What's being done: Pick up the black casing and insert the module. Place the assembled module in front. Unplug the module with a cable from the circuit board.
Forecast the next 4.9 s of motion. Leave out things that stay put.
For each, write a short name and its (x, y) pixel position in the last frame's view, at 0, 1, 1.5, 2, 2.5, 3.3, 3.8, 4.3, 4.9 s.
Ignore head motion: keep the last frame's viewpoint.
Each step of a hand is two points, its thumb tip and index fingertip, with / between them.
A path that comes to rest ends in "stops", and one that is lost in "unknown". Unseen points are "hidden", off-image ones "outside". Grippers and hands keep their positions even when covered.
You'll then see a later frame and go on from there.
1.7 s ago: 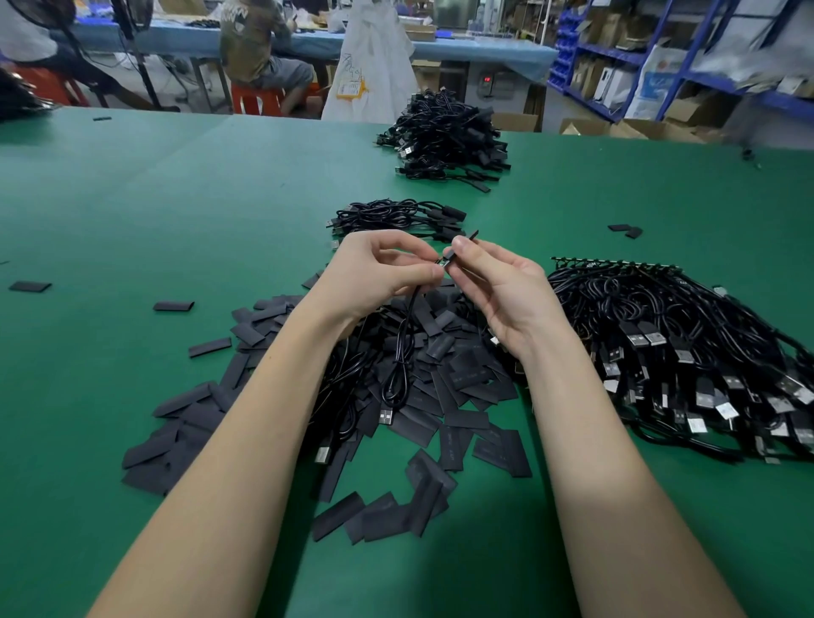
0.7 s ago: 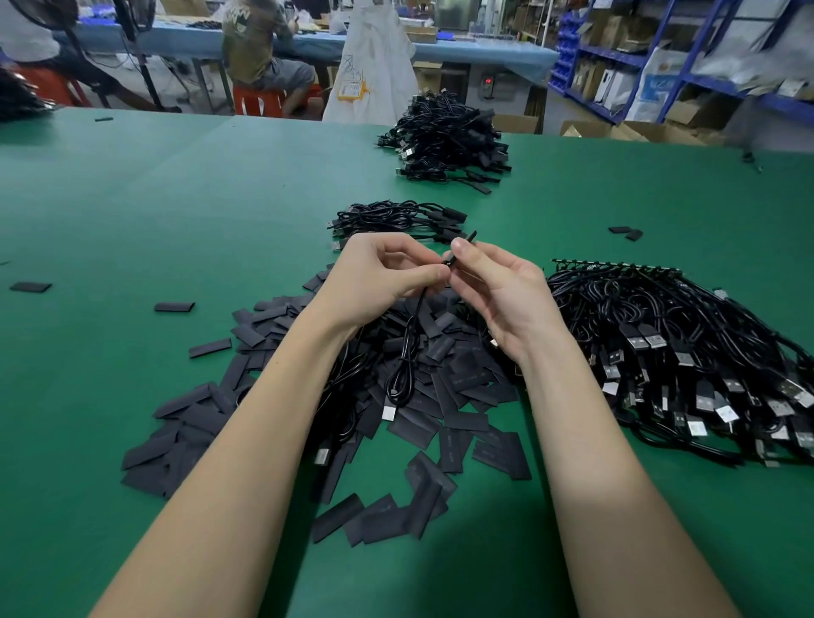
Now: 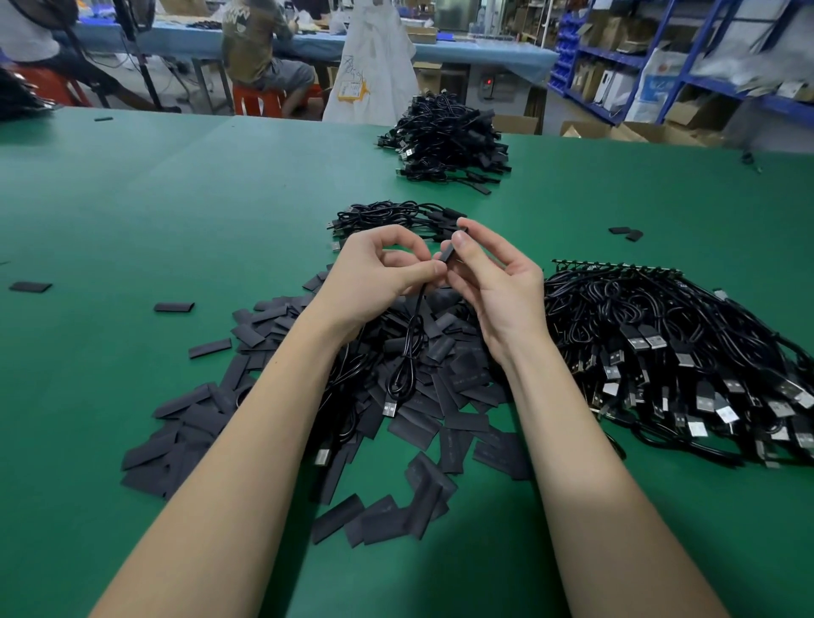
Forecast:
black USB cable with module: (408, 350) (391, 217) (411, 225) hidden hidden hidden hidden hidden hidden
flat black casing: (453, 247) (477, 166) (452, 231) hidden hidden hidden hidden hidden hidden
black USB cable with module: hidden hidden hidden hidden hidden (363, 377) (358, 379) (360, 370) (363, 359)
circuit board strip with black cables: (342, 390) (342, 390) (342, 390) (342, 390) (335, 368) (339, 382) (338, 385) (343, 377) (342, 384)
left hand: (440, 271)/(426, 264) (434, 160)/(440, 165) (400, 242)/(393, 235) (409, 235)/(402, 250) (373, 247)/(370, 280) (388, 212)/(369, 275) (395, 217)/(383, 271) (390, 216)/(380, 272) (383, 213)/(388, 244)
right hand: (452, 241)/(456, 225) (527, 226)/(492, 234) (513, 234)/(482, 241) (496, 238)/(473, 245) (377, 299)/(363, 290) (386, 279)/(394, 275) (386, 280)/(394, 276) (383, 281)/(391, 276) (402, 274)/(407, 267)

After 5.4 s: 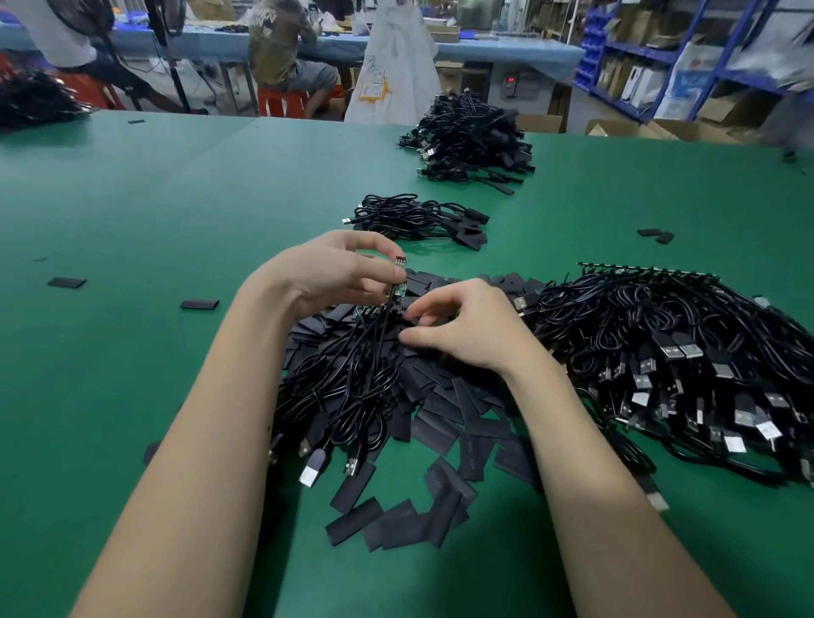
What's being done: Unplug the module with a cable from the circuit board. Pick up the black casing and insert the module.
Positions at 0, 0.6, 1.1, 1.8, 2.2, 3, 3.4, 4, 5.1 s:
black USB cable with module: (374, 370) (376, 365) (400, 365) (397, 366) (397, 368) (398, 370) (394, 373) (401, 357) (410, 346)
flat black casing: hidden (455, 266) (484, 254) (493, 254) (488, 258) (486, 268) (478, 272) (497, 255) (497, 250)
left hand: (405, 280)/(403, 264) (433, 292)/(431, 268) (467, 283)/(451, 260) (465, 294)/(454, 277) (466, 297)/(457, 279) (465, 296)/(462, 291) (453, 304)/(449, 290) (448, 284)/(451, 276) (461, 267)/(466, 259)
right hand: (398, 335)/(406, 324) (465, 265)/(465, 256) (480, 258)/(478, 241) (491, 260)/(491, 241) (486, 264)/(484, 247) (485, 274)/(479, 257) (475, 278)/(473, 263) (493, 259)/(490, 247) (493, 255)/(488, 243)

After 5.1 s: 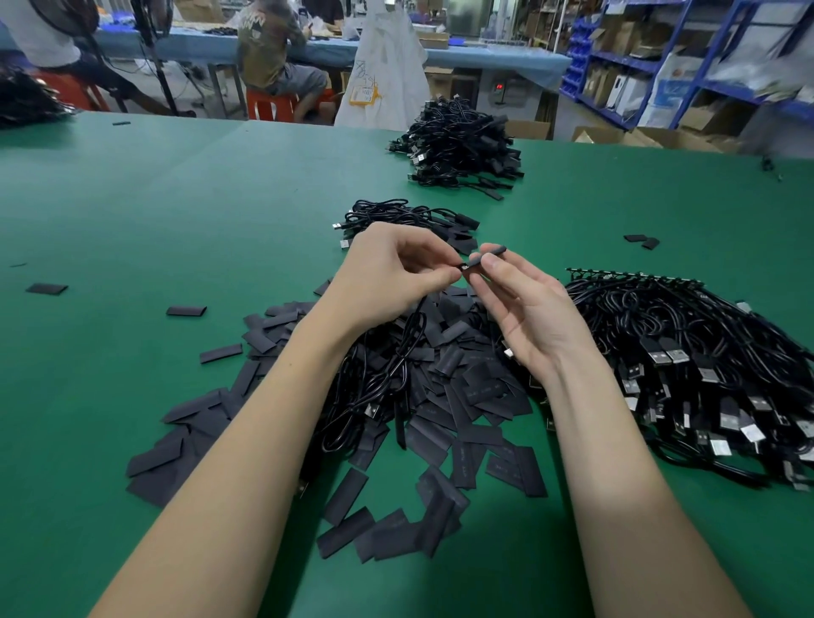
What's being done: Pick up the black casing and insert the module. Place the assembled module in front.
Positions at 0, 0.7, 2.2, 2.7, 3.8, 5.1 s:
black USB cable with module: (402, 353) (404, 355) (408, 354) (406, 354) (400, 252) (416, 232)
flat black casing: (488, 256) (488, 254) (478, 250) (479, 249) (527, 159) (464, 239)
left hand: (453, 274)/(457, 265) (459, 275)/(459, 268) (463, 272)/(454, 264) (462, 272)/(455, 263) (481, 178)/(483, 175) (429, 240)/(418, 246)
right hand: (484, 261)/(479, 249) (478, 266)/(475, 253) (488, 246)/(491, 227) (486, 246)/(489, 226) (493, 259)/(469, 259) (497, 257)/(473, 259)

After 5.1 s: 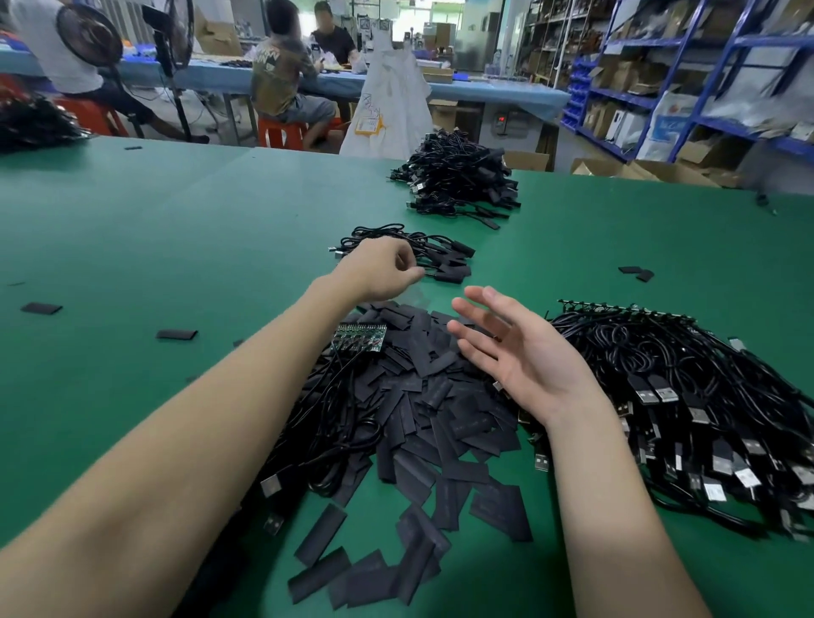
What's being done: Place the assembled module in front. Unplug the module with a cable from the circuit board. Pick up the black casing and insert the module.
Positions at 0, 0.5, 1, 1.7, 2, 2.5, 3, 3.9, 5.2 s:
black USB cable with module: hidden hidden (341, 426) (351, 424) (346, 426) (361, 400) (320, 388) stops
flat black casing: hidden hidden hidden hidden hidden hidden hidden (445, 326) (457, 292)
circuit board strip with black cables: (324, 408) (307, 416) (297, 426) (302, 430) (288, 435) (301, 441) stops
left hand: (422, 269)/(411, 274) (364, 268)/(363, 309) (356, 247)/(352, 311) (351, 240)/(363, 303) (349, 242)/(354, 310) (376, 241)/(373, 272) (406, 309)/(401, 310) (424, 303)/(402, 317) (426, 333)/(416, 320)
right hand: (484, 290)/(461, 290) (384, 322)/(386, 330) (365, 316)/(371, 314) (361, 314)/(366, 320) (361, 317)/(364, 316) (399, 289)/(405, 293) (426, 305)/(427, 316) (455, 311)/(459, 312) (459, 289)/(460, 280)

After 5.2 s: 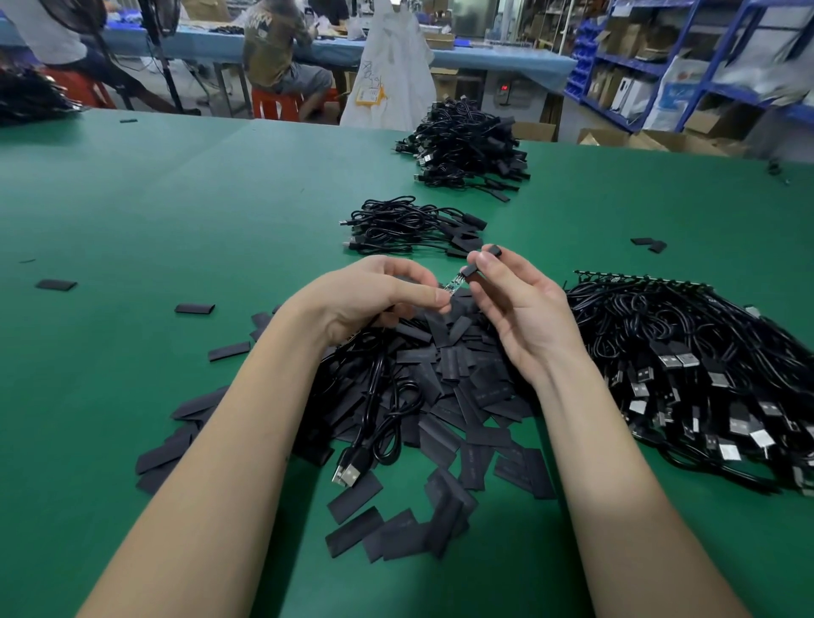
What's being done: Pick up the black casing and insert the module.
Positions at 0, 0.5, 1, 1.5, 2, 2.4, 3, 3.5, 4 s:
black USB cable with module: (346, 359) (344, 362) (346, 359) (348, 348) (352, 346) stops
flat black casing: (480, 261) (476, 274) (461, 281) (466, 274) (466, 275) (464, 274) (454, 265) stops
left hand: (448, 303)/(438, 289) (443, 313)/(435, 293) (446, 304)/(433, 287) (436, 297)/(430, 285) (436, 295)/(434, 288) (438, 292)/(434, 284) (439, 286)/(428, 275) stops
right hand: (483, 258)/(481, 249) (480, 271)/(475, 258) (463, 277)/(459, 267) (464, 269)/(467, 264) (462, 271)/(463, 266) (459, 271)/(460, 265) (455, 261)/(463, 244) (453, 262)/(460, 245) (450, 270)/(462, 246)

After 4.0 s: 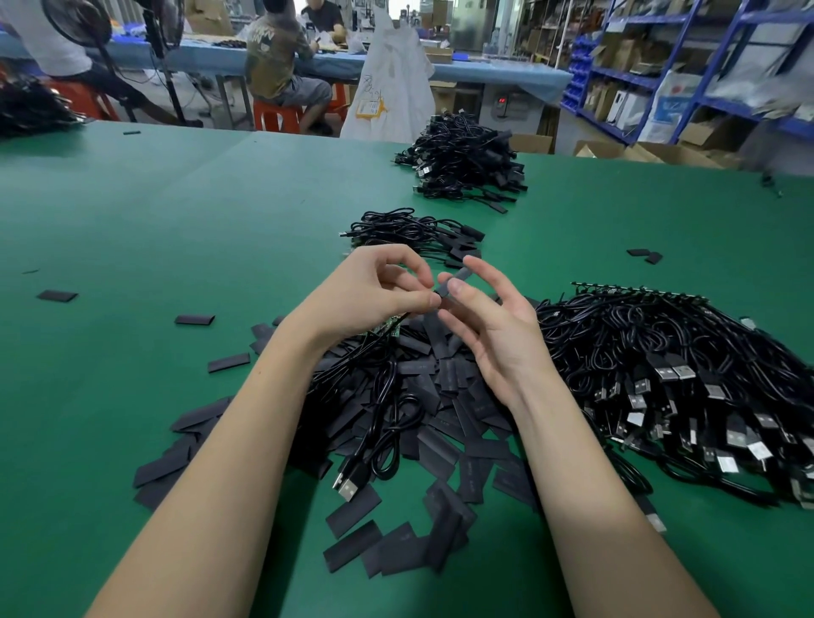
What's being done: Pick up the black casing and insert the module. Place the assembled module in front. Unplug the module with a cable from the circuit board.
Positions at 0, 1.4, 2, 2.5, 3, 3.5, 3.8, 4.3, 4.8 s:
black USB cable with module: (352, 356) (425, 242) hidden hidden hidden hidden hidden hidden hidden
flat black casing: (454, 280) (466, 235) hidden hidden hidden hidden hidden hidden hidden
black USB cable with module: hidden (393, 410) (393, 410) (395, 423) (392, 426) (389, 422) (424, 371) (422, 379) (411, 381)
circuit board strip with black cables: (356, 415) (356, 415) (356, 415) (361, 404) (360, 410) (355, 407) (326, 404) (337, 412) (337, 412)
left hand: (437, 303)/(427, 289) (425, 230)/(440, 226) (394, 267)/(389, 290) (390, 239)/(377, 300) (386, 228)/(388, 296) (387, 230)/(390, 291) (394, 254)/(371, 318) (452, 272)/(439, 283) (411, 295)/(408, 290)
right hand: (449, 283)/(460, 258) (505, 261)/(479, 263) (416, 309)/(403, 304) (392, 311)/(400, 311) (393, 316)/(400, 313) (396, 307)/(407, 304) (455, 275)/(457, 274) (453, 268)/(447, 274) (454, 340)/(439, 323)

